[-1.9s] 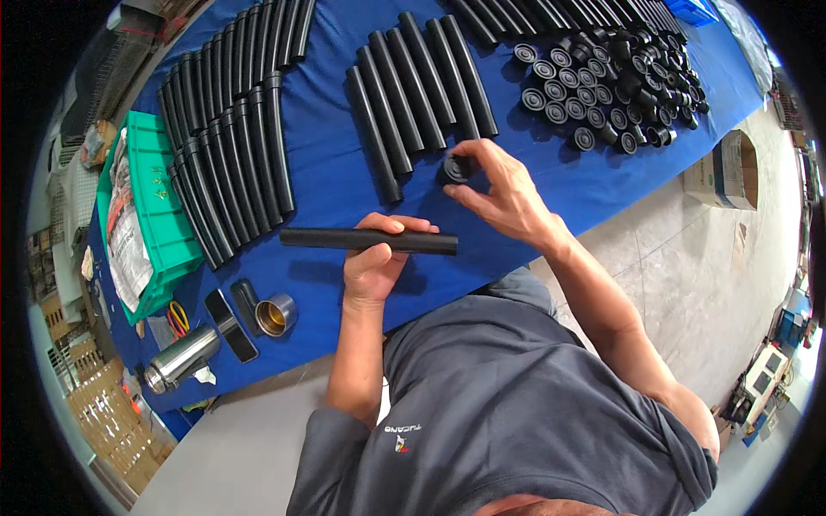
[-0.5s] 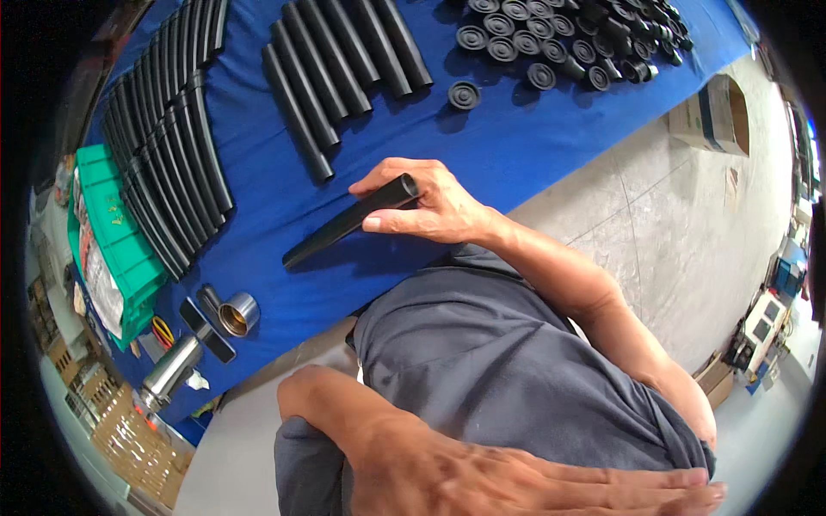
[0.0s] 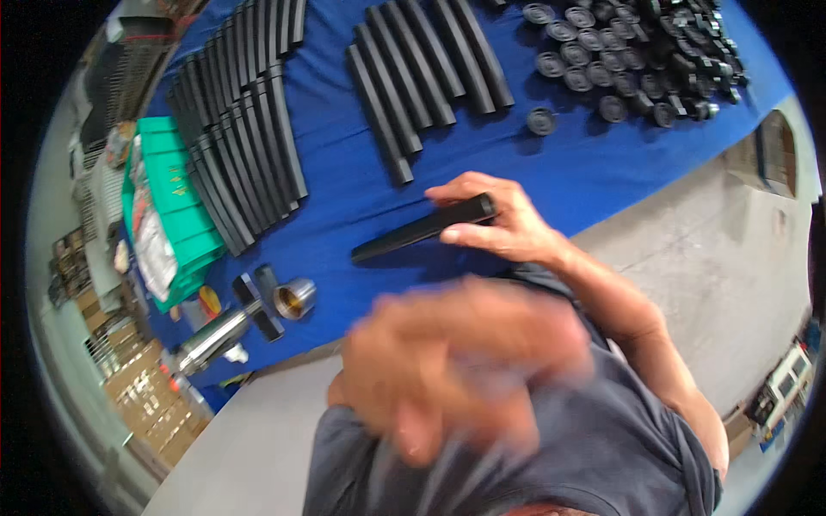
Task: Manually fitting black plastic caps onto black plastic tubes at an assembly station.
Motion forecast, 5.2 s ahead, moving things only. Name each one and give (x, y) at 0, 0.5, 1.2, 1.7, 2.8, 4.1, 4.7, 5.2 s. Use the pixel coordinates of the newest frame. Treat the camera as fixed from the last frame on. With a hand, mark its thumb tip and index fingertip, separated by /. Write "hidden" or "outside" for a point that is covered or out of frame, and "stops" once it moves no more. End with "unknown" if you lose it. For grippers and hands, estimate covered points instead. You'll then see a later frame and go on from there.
black plastic tube: (423, 228) (399, 252) (418, 245) (405, 225) (411, 260) (389, 244) (391, 223) (396, 215)
round black plastic cap: (541, 123) (541, 123) (541, 123) (541, 123) (541, 123) (541, 123) (532, 147) (495, 202)
left hand: (434, 439)/(504, 436) (401, 263)/(386, 240) (403, 275)/(405, 246) (376, 232)/(388, 220) (405, 287)/(408, 254) (422, 265)/(422, 215) (436, 229)/(427, 195) (435, 217)/(428, 190)
right hand: (446, 239)/(436, 197) (421, 266)/(398, 209) (432, 259)/(413, 213) (458, 245)/(442, 204) (426, 283)/(408, 237) (449, 231)/(446, 201) (531, 164)/(533, 128) (491, 223)/(486, 189)

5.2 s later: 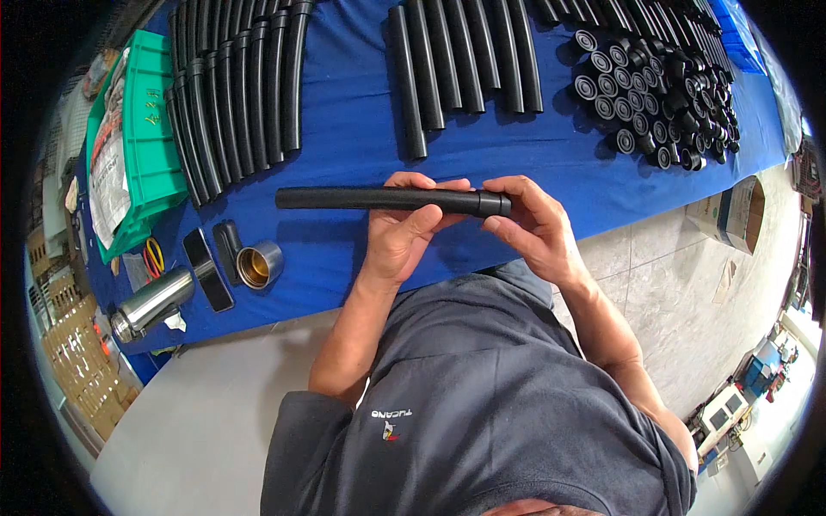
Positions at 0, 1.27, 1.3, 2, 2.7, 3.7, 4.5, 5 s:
round black plastic cap: (494, 204) (488, 201) (489, 201) (498, 206) (497, 210) (476, 227) (467, 233) (469, 232)
left hand: (433, 208)/(428, 178) (432, 204)/(429, 177) (432, 204)/(429, 178) (362, 207)/(359, 178) (360, 209)/(355, 181) (367, 209)/(365, 182) (358, 215)/(354, 185) (359, 213)/(355, 187)
right hand: (487, 224)/(487, 189) (482, 219)/(487, 183) (482, 220)/(488, 183) (470, 220)/(476, 192) (471, 226)/(473, 194) (455, 235)/(457, 206) (443, 246)/(440, 215) (446, 246)/(443, 213)

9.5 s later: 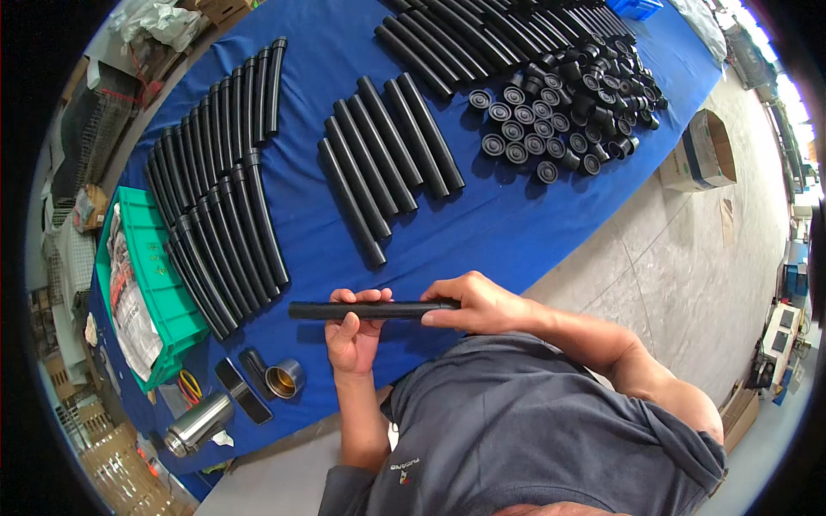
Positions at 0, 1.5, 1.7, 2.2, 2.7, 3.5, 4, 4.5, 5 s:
black plastic tube: (372, 310) (375, 307) (372, 303) (374, 306) (375, 306) (422, 306) (172, 140) (176, 154) (177, 150)
round black plastic cap: (448, 307) (451, 304) (442, 299) (451, 302) (452, 298) (494, 264) (173, 99) (173, 126) (174, 124)
left hand: (351, 317)/(349, 296) (348, 313)/(347, 293) (347, 308)/(348, 289) (349, 313)/(349, 293) (350, 315)/(348, 292) (406, 335)/(397, 301) (177, 163)/(165, 169) (182, 163)/(173, 174) (186, 161)/(173, 167)
right hand: (435, 330)/(426, 303) (432, 323)/(429, 298) (428, 316)/(426, 292) (436, 329)/(430, 309) (434, 311)/(428, 291) (481, 299)/(454, 264) (477, 241)/(473, 220) (485, 241)/(480, 226) (485, 240)/(481, 225)

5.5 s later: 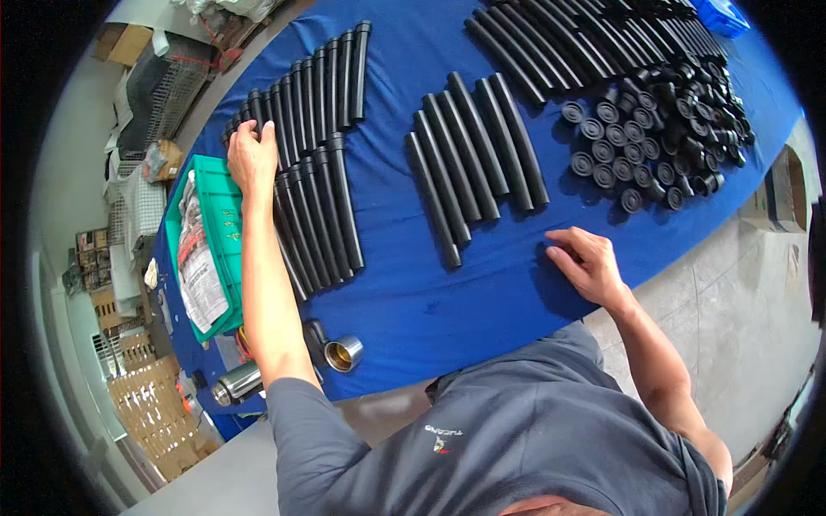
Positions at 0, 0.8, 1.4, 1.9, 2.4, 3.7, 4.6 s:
black plastic tube: (435, 199) (418, 200) (411, 204) (406, 205) (411, 223) (462, 326) (462, 321)
round black plastic cap: (582, 164) (582, 164) (581, 158) (565, 224) stops
left hand: (269, 121)/(252, 122) (424, 201)/(398, 180) (416, 197)/(404, 178) (412, 200)/(402, 183) (416, 213)/(410, 197) (453, 349)/(445, 321) (456, 341)/(449, 318)
right hand: (551, 251)/(552, 235) (555, 242)/(555, 225) (582, 171)/(582, 142) (566, 238)/(563, 197) (494, 309)/(485, 270) (481, 339)/(460, 309) (477, 339)/(462, 307)

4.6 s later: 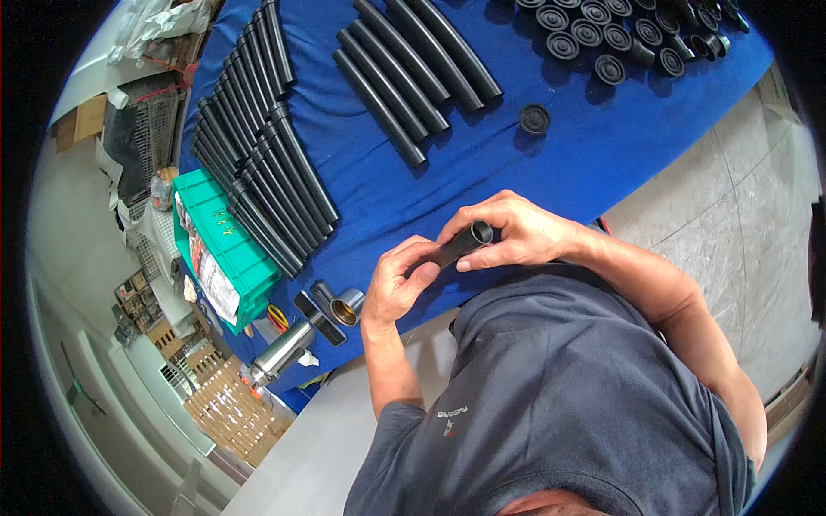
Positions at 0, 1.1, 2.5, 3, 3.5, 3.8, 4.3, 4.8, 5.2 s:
black plastic tube: (448, 253) (439, 242) (443, 269) (456, 252) (415, 226) (409, 231) (409, 210) stops
round black plastic cap: (534, 120) (534, 120) (534, 120) (534, 120) (534, 120) (534, 120) (553, 118) (506, 176) (503, 183)
left hand: (450, 275)/(441, 251) (439, 250)/(425, 232) (430, 278)/(442, 256) (459, 271)/(446, 244) (463, 244)/(478, 221) (447, 229)/(446, 183) (448, 201)/(447, 172) (453, 201)/(441, 174) (458, 199)/(448, 176)
right hand: (462, 272)/(441, 238) (468, 260)/(445, 225) (471, 280)/(434, 252) (467, 263)/(460, 235) (471, 207)/(459, 193) (474, 216)/(471, 190) (552, 135)/(538, 92) (502, 201)/(492, 162) (500, 205)/(486, 168)

